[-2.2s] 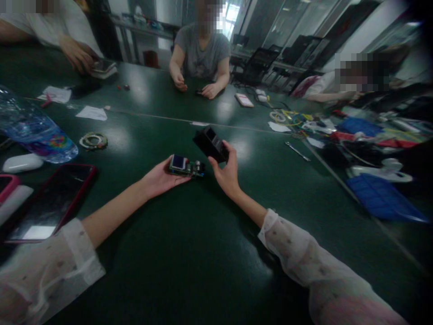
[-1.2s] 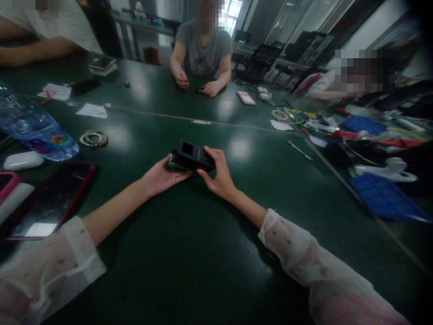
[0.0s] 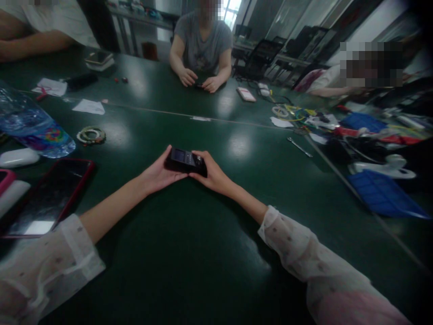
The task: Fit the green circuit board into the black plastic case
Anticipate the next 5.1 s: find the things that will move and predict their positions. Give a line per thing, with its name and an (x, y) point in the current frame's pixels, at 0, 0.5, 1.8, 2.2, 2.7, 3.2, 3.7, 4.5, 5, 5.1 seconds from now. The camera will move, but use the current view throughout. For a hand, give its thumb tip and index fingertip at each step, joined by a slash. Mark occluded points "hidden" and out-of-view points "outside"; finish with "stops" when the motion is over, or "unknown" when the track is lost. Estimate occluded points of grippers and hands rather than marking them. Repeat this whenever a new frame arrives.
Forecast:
green circuit board with screen: (183, 158) (183, 158) (183, 157) (183, 157) (184, 158) (177, 164) (178, 166) (183, 160) stops
black plastic case: (186, 162) (186, 162) (187, 161) (187, 161) (188, 161) (190, 158) (191, 155) (201, 146) (212, 139) (212, 140)
right hand: (191, 176)/(192, 153) (191, 176)/(192, 152) (192, 175)/(192, 152) (192, 174)/(193, 152) (193, 173)/(193, 151) (194, 171)/(195, 150) (195, 170)/(197, 148) (203, 161)/(212, 139) (213, 152)/(225, 134) (213, 152)/(224, 135)

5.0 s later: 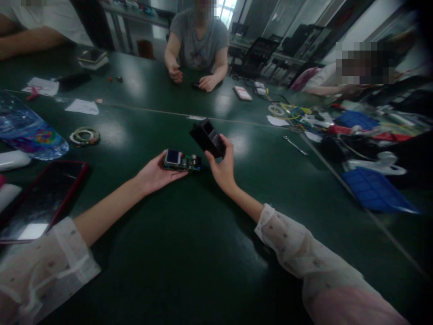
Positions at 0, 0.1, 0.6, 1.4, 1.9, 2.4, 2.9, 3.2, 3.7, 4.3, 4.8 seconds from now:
black plastic case: (208, 139) (208, 140) (201, 148) (202, 148) (203, 149) (202, 148) (202, 148) (202, 148) (203, 147) (196, 147) (188, 154)
right hand: (209, 152)/(220, 133) (209, 152)/(219, 134) (205, 159)/(208, 142) (204, 159)/(211, 142) (204, 156)/(213, 141) (204, 157)/(212, 142) (204, 157)/(212, 142) (204, 157)/(212, 141) (204, 154)/(211, 143) (201, 160)/(208, 140) (195, 167)/(200, 145)

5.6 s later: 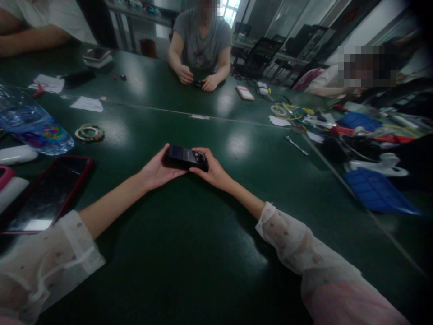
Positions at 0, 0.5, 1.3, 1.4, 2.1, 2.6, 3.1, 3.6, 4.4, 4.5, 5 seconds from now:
green circuit board with screen: (181, 154) (182, 155) (182, 155) (182, 155) (183, 156) (176, 162) (176, 162) (174, 160) (182, 159) (181, 160) (178, 189)
black plastic case: (185, 159) (186, 158) (185, 159) (185, 158) (186, 159) (188, 157) (190, 154) (191, 154) (206, 140) (200, 147) (195, 170)
left hand: (169, 145)/(186, 150) (169, 145)/(185, 151) (170, 145)/(185, 151) (170, 145)/(185, 151) (169, 145)/(185, 150) (170, 146)/(184, 148) (170, 146)/(181, 147) (171, 147)/(183, 146) (171, 150)/(183, 151) (170, 151)/(182, 153) (174, 177)/(178, 176)
right hand: (191, 171)/(193, 151) (190, 172)/(193, 151) (190, 172)/(191, 150) (190, 172)/(190, 150) (191, 171)/(191, 151) (191, 170)/(193, 149) (193, 167)/(195, 146) (194, 168)/(200, 145) (206, 150)/(216, 136) (202, 156)/(209, 141) (200, 179)/(207, 161)

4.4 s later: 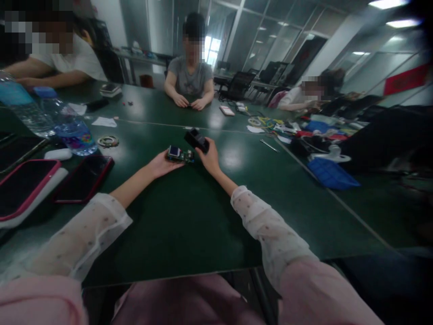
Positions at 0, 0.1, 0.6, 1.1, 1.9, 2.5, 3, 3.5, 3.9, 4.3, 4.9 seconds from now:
green circuit board with screen: (180, 155) (179, 155) (178, 174) (182, 172) (182, 172) (181, 173) (177, 171) (176, 171) (176, 171) (175, 175) hidden
black plastic case: (197, 141) (193, 147) (191, 163) (191, 160) (192, 160) (192, 160) (192, 160) (201, 152) (198, 151) (184, 165) (177, 172)
left hand: (172, 149)/(181, 150) (171, 149)/(180, 150) (175, 163)/(178, 165) (173, 162)/(176, 161) unknown
right hand: (197, 148)/(204, 138) (195, 153)/(199, 143) (195, 169)/(199, 156) (197, 168)/(199, 155) (197, 169)/(199, 155) (198, 169)/(199, 155) (196, 169)/(198, 156) (200, 160)/(207, 151) (198, 162)/(204, 150) (185, 176)/(190, 157) (181, 184)/(185, 166)

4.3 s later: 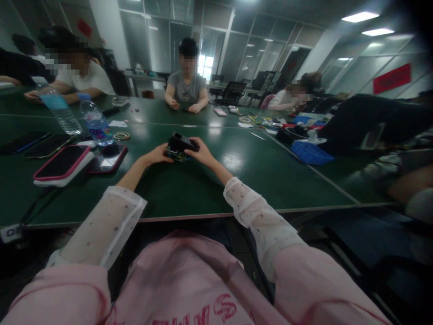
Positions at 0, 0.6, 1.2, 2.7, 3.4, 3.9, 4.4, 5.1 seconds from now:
black plastic case: (183, 144) (178, 153) (178, 153) (185, 144) (204, 140) (202, 145) stops
right hand: (185, 151)/(188, 139) (182, 161)/(184, 148) (182, 161)/(184, 148) (187, 152)/(191, 141) (204, 147)/(210, 139) (203, 151)/(209, 143) stops

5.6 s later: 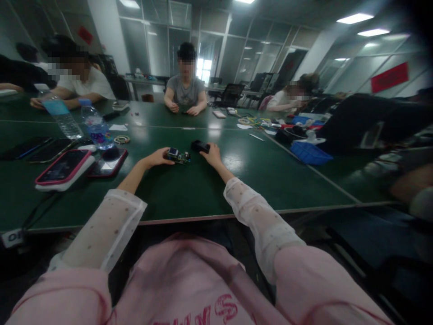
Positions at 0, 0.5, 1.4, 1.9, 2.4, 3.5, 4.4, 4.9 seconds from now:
black plastic case: (200, 147) (191, 143) (179, 154) (178, 155) (177, 155) (179, 155) (179, 155) (181, 152)
right hand: (201, 153)/(206, 145) (192, 148)/(196, 140) (183, 162)/(184, 149) (182, 164)/(183, 150) (182, 164)/(183, 151) (183, 164)/(183, 150) (183, 164)/(184, 150) (183, 162)/(187, 149)

